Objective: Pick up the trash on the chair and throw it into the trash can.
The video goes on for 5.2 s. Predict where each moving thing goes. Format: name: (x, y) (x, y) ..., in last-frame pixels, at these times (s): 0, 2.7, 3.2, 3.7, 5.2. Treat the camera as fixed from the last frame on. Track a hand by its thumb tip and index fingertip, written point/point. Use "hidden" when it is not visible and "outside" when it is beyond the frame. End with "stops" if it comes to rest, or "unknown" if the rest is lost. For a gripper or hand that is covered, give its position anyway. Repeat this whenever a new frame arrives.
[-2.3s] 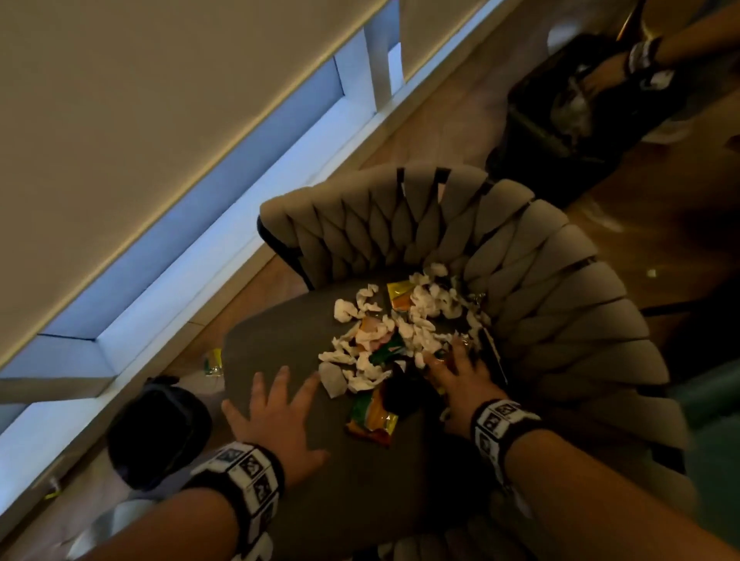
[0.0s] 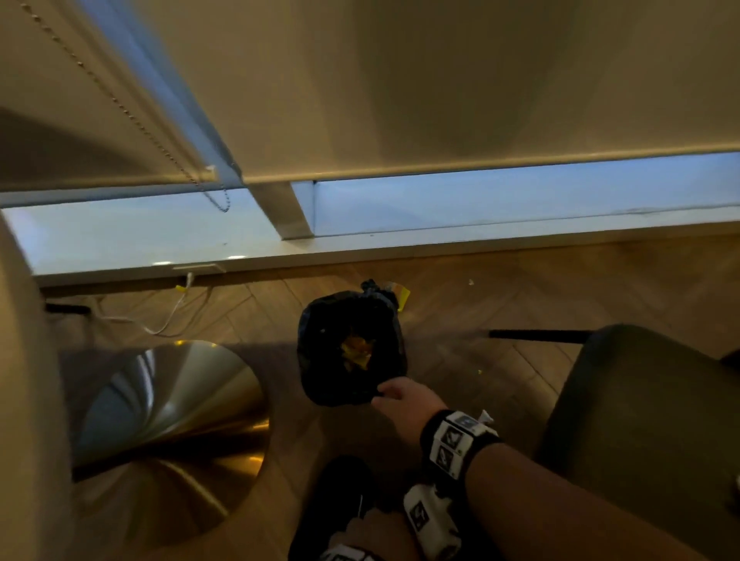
bunch of crumpled tissues and wrappers: hidden (354, 342) (352, 358) stops
left hand: (415, 525)/(394, 511) (400, 523)/(391, 494) (422, 423)/(430, 424) outside outside
right hand: (371, 396)/(376, 389) (345, 343)/(384, 330) (675, 408)/(666, 409) outside outside

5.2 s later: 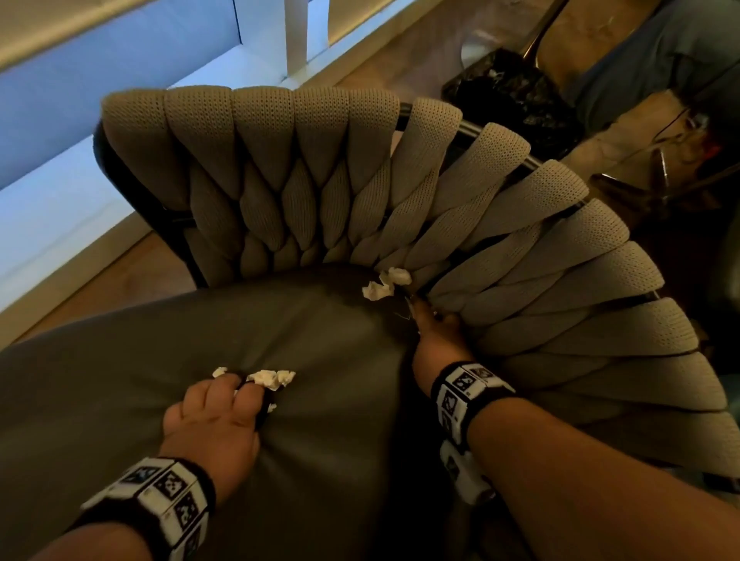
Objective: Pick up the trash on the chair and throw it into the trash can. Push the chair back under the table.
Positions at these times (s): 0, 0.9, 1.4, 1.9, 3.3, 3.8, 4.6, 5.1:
woven-back grey chair: (341, 318) (341, 318) (341, 318) (341, 318) (341, 318) (341, 318) (351, 383) (339, 379)
crumpled white tissues with dark wrapper: (264, 383) (262, 383) (266, 384) (217, 415) hidden hidden hidden hidden
white tissue scraps with clear wrapper: (390, 287) (376, 302) (369, 292) (260, 422) outside hidden hidden hidden
left hand: (259, 426)/(264, 386) (252, 428)/(257, 398) (253, 436)/(257, 408) (200, 434)/(206, 406) outside outside outside outside
right hand: (421, 346)/(409, 295) (372, 321)/(381, 323) (370, 296)/(372, 293) (253, 430)/(258, 440) outside outside/(1, 509) outside outside

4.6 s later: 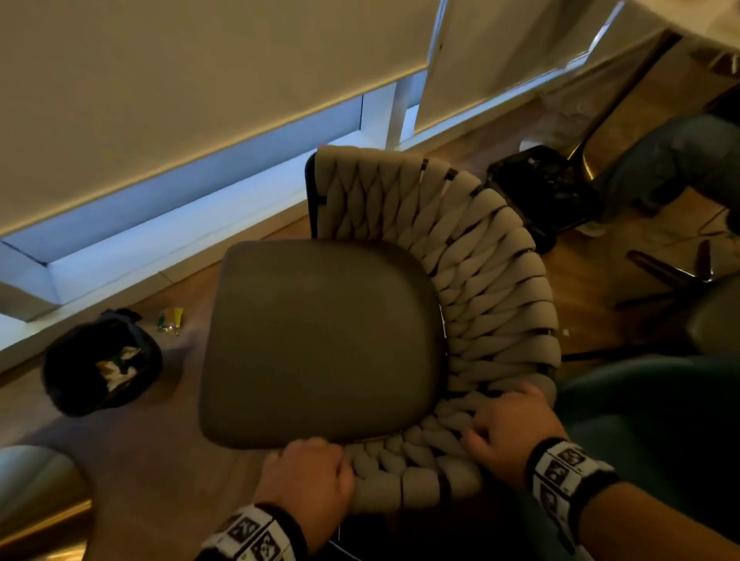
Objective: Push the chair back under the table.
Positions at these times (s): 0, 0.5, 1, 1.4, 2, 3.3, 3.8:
woven-back grey chair: (382, 330) (380, 326) (347, 362) (292, 406) (295, 395) outside outside
left hand: (356, 459)/(343, 481) (397, 471)/(365, 496) (273, 559)/outside outside outside outside outside
right hand: (458, 429)/(490, 451) (467, 430)/(499, 450) (382, 557)/outside (338, 496)/(353, 490) (418, 390)/(415, 334) (230, 479)/(216, 443) (135, 529)/(150, 468)

